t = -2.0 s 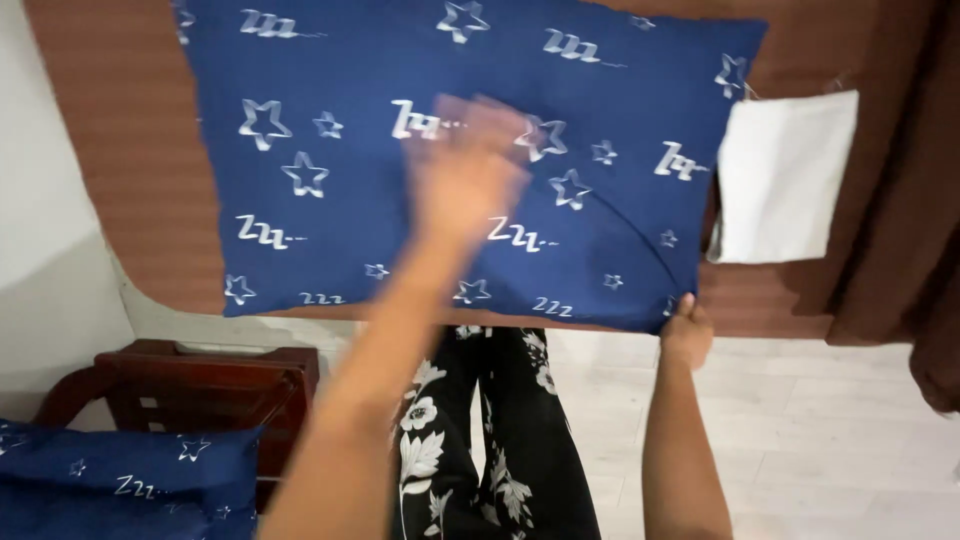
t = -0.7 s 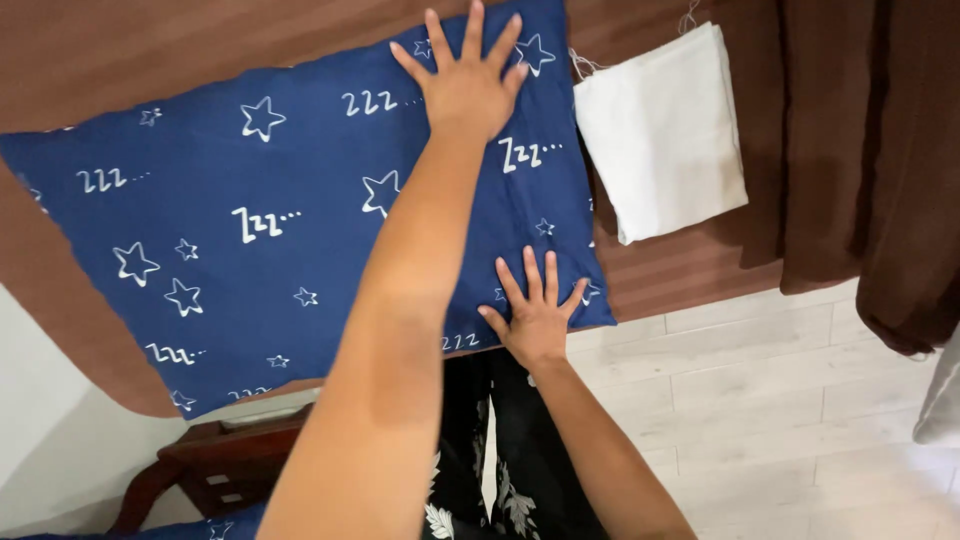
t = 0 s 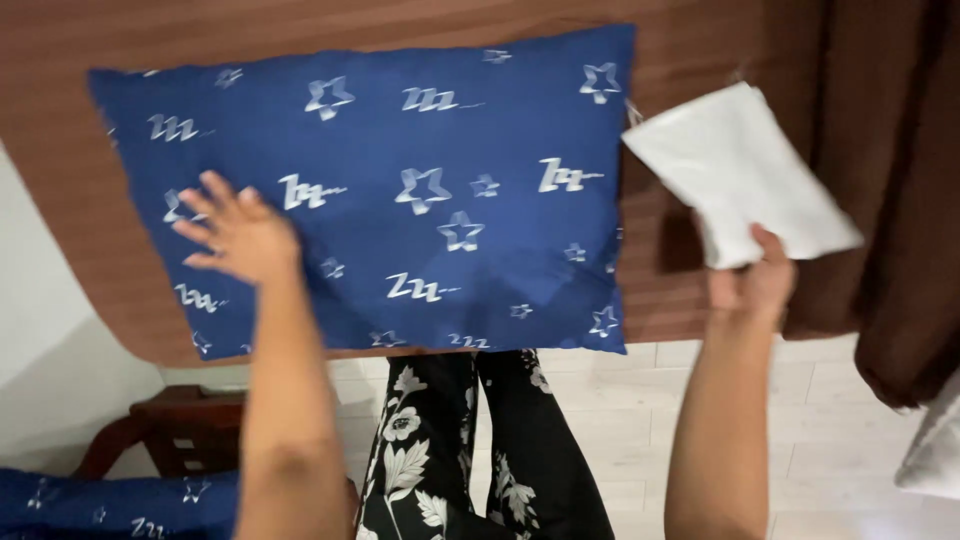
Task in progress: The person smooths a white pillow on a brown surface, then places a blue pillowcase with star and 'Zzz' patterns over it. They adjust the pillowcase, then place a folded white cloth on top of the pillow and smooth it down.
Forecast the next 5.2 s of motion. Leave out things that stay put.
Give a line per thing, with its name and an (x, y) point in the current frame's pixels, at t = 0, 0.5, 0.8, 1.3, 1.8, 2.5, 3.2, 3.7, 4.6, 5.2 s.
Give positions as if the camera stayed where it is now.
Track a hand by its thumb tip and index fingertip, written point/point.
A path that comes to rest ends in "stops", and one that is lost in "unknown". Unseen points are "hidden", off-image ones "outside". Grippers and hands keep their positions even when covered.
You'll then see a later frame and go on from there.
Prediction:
white cloth: (741, 174) (488, 154) (402, 192) (392, 202) (370, 199) (371, 204) (357, 228) (361, 232) (363, 243) (363, 243)
left hand: (251, 191)/(208, 174) (417, 269)/(400, 235) (233, 266)/(236, 252) (301, 198)/(320, 185) (292, 189)/(333, 176) (355, 210)/(359, 188) (215, 278)/(178, 255) (295, 301)/(282, 253) (373, 290)/(348, 237) (266, 234)/(238, 202)
right hand: (753, 229)/(768, 196) (552, 247)/(568, 153) (491, 234)/(524, 198) (362, 262)/(353, 213) (424, 203)/(418, 191) (408, 197)/(417, 185) (567, 228)/(567, 231) (511, 230)/(527, 225) (521, 241)/(521, 211) (480, 210)/(496, 164)

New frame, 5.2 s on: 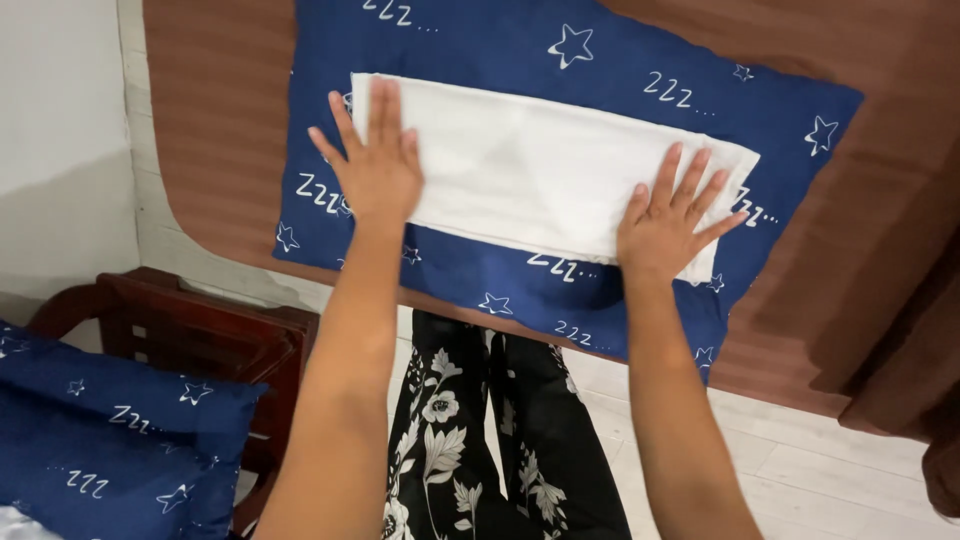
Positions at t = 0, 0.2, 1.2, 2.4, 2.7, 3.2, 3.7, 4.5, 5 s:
white cloth: (543, 177) (543, 177) (543, 177) (545, 206) (600, 147) (521, 191) (518, 170) stops
left hand: (416, 130)/(401, 84) (419, 132)/(397, 86) (655, 214)/(654, 159) (401, 139)/(329, 82) (378, 87)/(350, 66) (327, 237)/(340, 219) (625, 212)/(633, 164) (398, 102)/(373, 56) (683, 230)/(687, 179)
right hand: (640, 186)/(680, 145) (485, 196)/(486, 141) (661, 180)/(711, 148) (700, 194)/(732, 167) (841, 183)/(859, 181) (686, 319)/(667, 304) (641, 199)/(682, 164) (562, 160)/(595, 115) (645, 183)/(701, 153)

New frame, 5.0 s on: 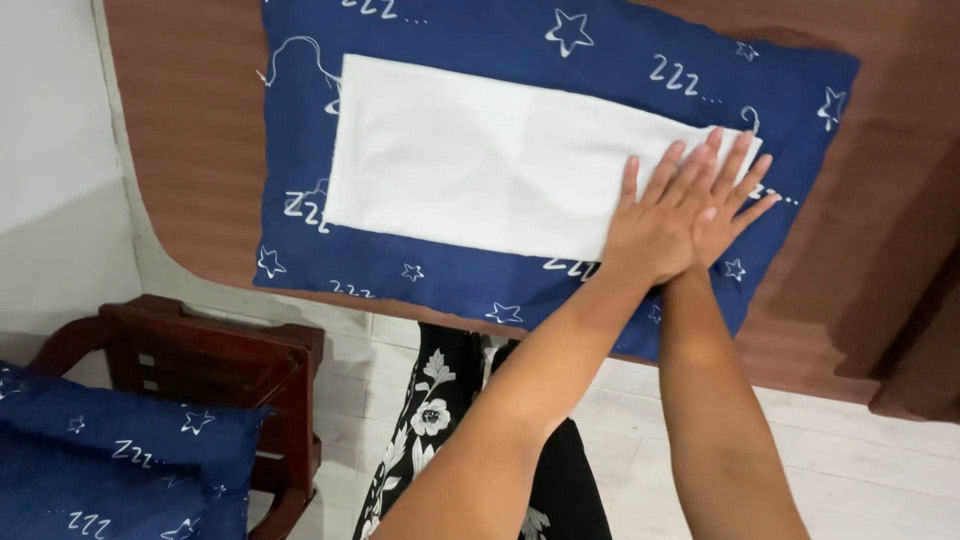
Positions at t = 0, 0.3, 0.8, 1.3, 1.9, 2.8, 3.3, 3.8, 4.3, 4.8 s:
white cloth: (525, 166) (525, 166) (525, 166) (525, 166) (579, 79) (561, 91) (575, 85) (595, 135) (562, 196) (551, 175)
left hand: (708, 212)/(710, 158) (516, 126)/(516, 68) (587, 145)/(571, 109) (400, 110)/(362, 63) (363, 24)/outside (399, 10)/outside (360, 17)/outside (343, 152)/(343, 140) (380, 295)/(404, 281) (544, 236)/(562, 216)
right hand: (664, 165)/(721, 130) (667, 163)/(720, 127) (666, 160)/(717, 123) (668, 160)/(733, 125) (799, 105)/(812, 85) (755, 67)/(814, 42) (823, 141)/(851, 132) (859, 224)/(888, 220) (698, 358)/(690, 341) (731, 153)/(752, 116)

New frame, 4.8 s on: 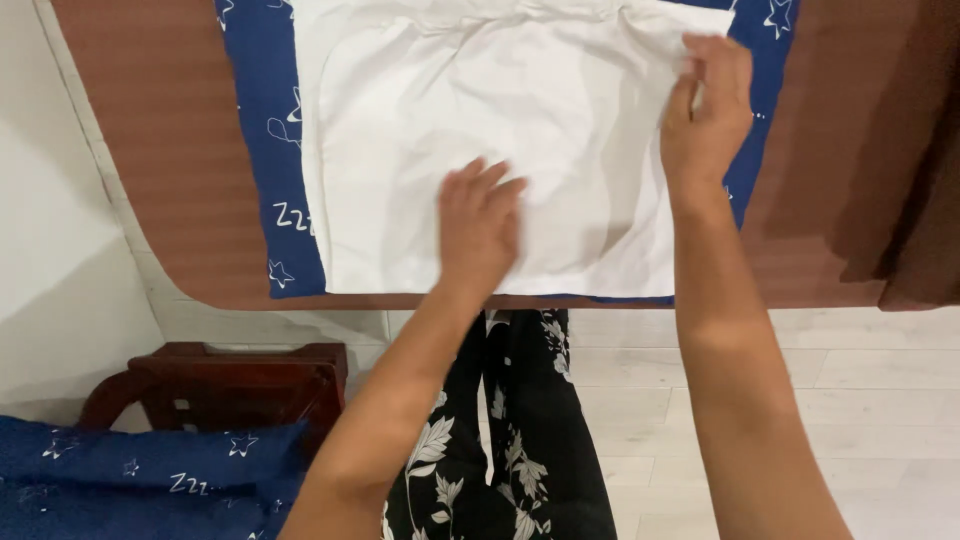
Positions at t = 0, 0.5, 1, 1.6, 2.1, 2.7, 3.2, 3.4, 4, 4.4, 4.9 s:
white cloth: (502, 147) (524, 161) stops
left hand: (511, 208)/(522, 184) (447, 64)/(439, 20) (368, 70)/(351, 25) (670, 154)/(657, 105) (386, 128)/(358, 87) (399, 122)/(364, 81) (533, 231)/(527, 187) (403, 229)/(376, 190) (578, 200)/(593, 155) (488, 127)/(457, 84) (421, 106)/(412, 58)
right hand: (676, 94)/(685, 54) (632, 92)/(656, 42) (507, 125)/(511, 66) (656, 77)/(673, 31) (558, 137)/(566, 87) (640, 183)/(666, 147) (654, 180)/(685, 141) (654, 183)/(685, 144) (646, 190)/(676, 152) (643, 190)/(670, 153) (635, 191)/(658, 152)

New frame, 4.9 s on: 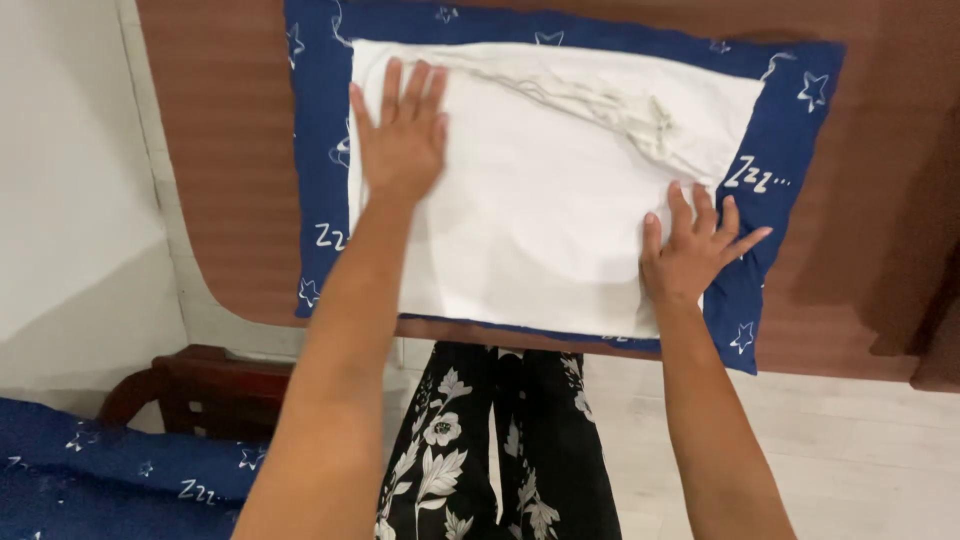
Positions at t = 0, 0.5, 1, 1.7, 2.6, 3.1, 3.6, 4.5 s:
white cloth: (543, 187) (562, 187) outside (531, 143) (508, 124) stops
left hand: (442, 116)/(438, 68) (419, 72)/(410, 65) outside (374, 240)/(355, 230) (377, 166)/(350, 131) (367, 165)/(341, 133) (652, 151)/(664, 97) (550, 77)/(548, 29)
right hand: (651, 216)/(677, 179) (719, 103)/(725, 97) outside (682, 268)/(690, 265) (611, 180)/(644, 145) (635, 125)/(669, 81) (653, 141)/(678, 92) (633, 142)/(665, 100)

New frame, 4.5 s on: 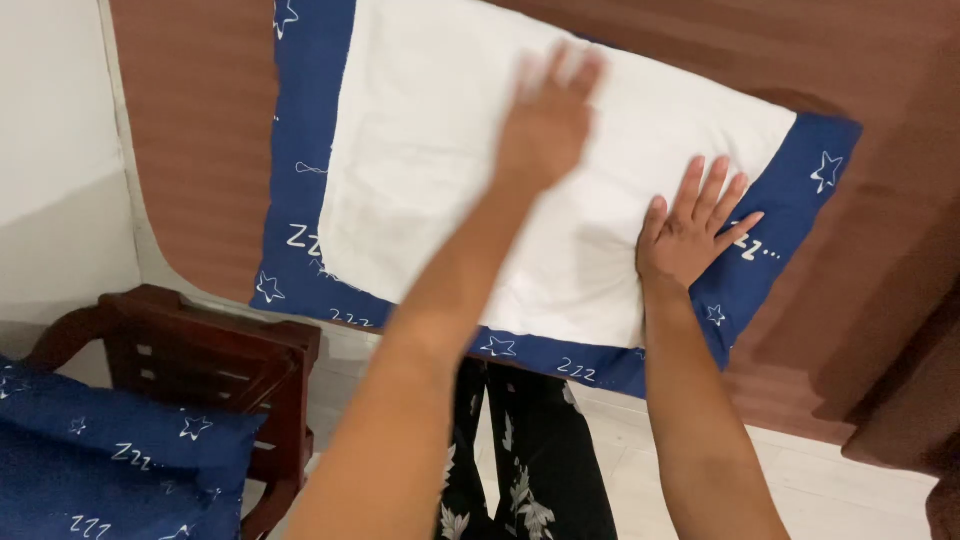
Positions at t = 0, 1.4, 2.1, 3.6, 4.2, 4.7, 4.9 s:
left hand: (588, 112)/(597, 60) (406, 154)/(376, 111) (657, 284)/(658, 237) (641, 135)/(658, 87) (646, 136)/(639, 86) (427, 95)/(408, 46) (528, 155)/(513, 105)
right hand: (659, 197)/(700, 160) (453, 227)/(468, 181) (656, 242)/(703, 216) (714, 149)/(763, 116) (711, 149)/(757, 116) (721, 140)/(765, 110) (731, 147)/(776, 122)

